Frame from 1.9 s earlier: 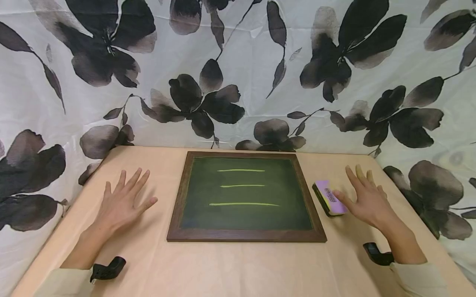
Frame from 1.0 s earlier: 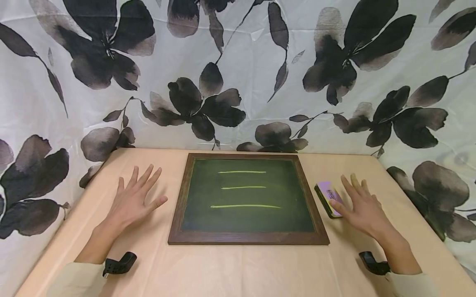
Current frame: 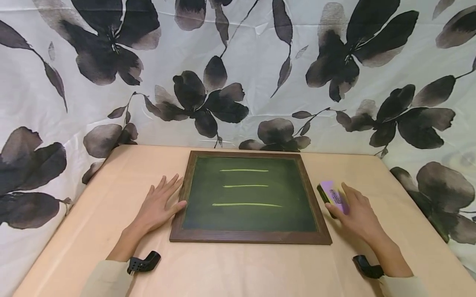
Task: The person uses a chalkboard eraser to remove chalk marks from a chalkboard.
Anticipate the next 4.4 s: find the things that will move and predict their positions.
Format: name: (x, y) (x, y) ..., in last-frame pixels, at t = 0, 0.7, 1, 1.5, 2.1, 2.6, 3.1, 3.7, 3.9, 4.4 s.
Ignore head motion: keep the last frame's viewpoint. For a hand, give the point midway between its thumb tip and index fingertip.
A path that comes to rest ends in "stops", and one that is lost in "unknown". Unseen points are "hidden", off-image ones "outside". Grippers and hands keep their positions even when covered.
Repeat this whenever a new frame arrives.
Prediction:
purple and yellow chalkboard eraser: (332, 198) (332, 198) (332, 196) (332, 197) (333, 197) (301, 174) (288, 169) (285, 168) (281, 166) (266, 164)
right hand: (342, 194) (345, 197) (343, 199) (342, 200) (342, 199) (310, 176) (296, 170) (293, 168) (287, 166) (272, 164)

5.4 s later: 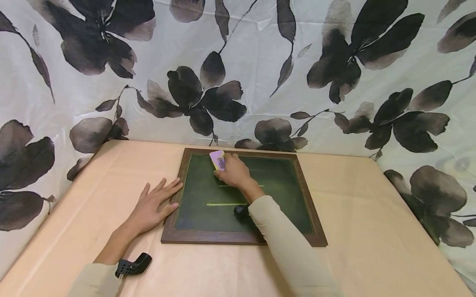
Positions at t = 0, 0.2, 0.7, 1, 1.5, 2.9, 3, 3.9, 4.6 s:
purple and yellow chalkboard eraser: (219, 162) (214, 163) (221, 167) (245, 165) (280, 163) (220, 162) (212, 163) (247, 164) (283, 177)
right hand: (225, 164) (220, 165) (228, 168) (251, 167) (287, 166) (226, 164) (219, 165) (253, 164) (289, 180)

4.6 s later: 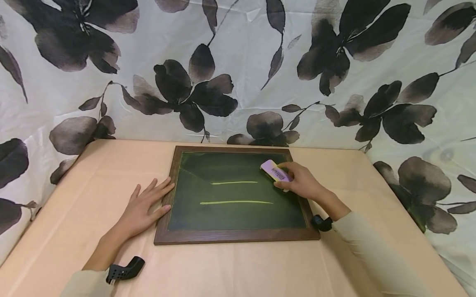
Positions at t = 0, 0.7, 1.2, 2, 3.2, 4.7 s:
purple and yellow chalkboard eraser: (276, 173) (264, 172) (225, 172) (210, 173) (268, 170) (224, 175)
right hand: (282, 176) (268, 175) (230, 175) (218, 176) (273, 172) (231, 178)

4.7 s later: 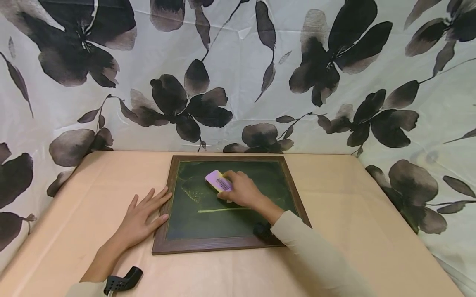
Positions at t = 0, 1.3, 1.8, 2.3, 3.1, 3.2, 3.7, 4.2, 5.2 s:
purple and yellow chalkboard eraser: (219, 183) (278, 185) (282, 203) (271, 202) (212, 201) (204, 202) (193, 206) (230, 203) (282, 201)
right hand: (226, 186) (287, 186) (289, 205) (277, 205) (219, 206) (212, 206) (200, 210) (236, 207) (287, 204)

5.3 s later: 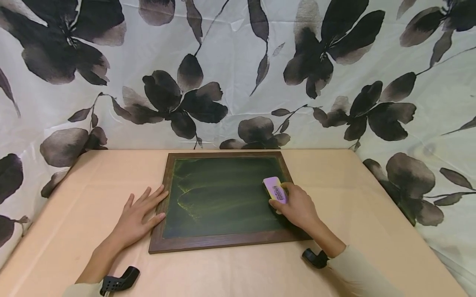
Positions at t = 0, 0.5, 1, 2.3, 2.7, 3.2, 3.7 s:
purple and yellow chalkboard eraser: (276, 192) (239, 188) (201, 187) (197, 221) (210, 212) (281, 177) (320, 178)
right hand: (281, 194) (244, 189) (209, 192) (204, 223) (217, 215) (287, 179) (329, 177)

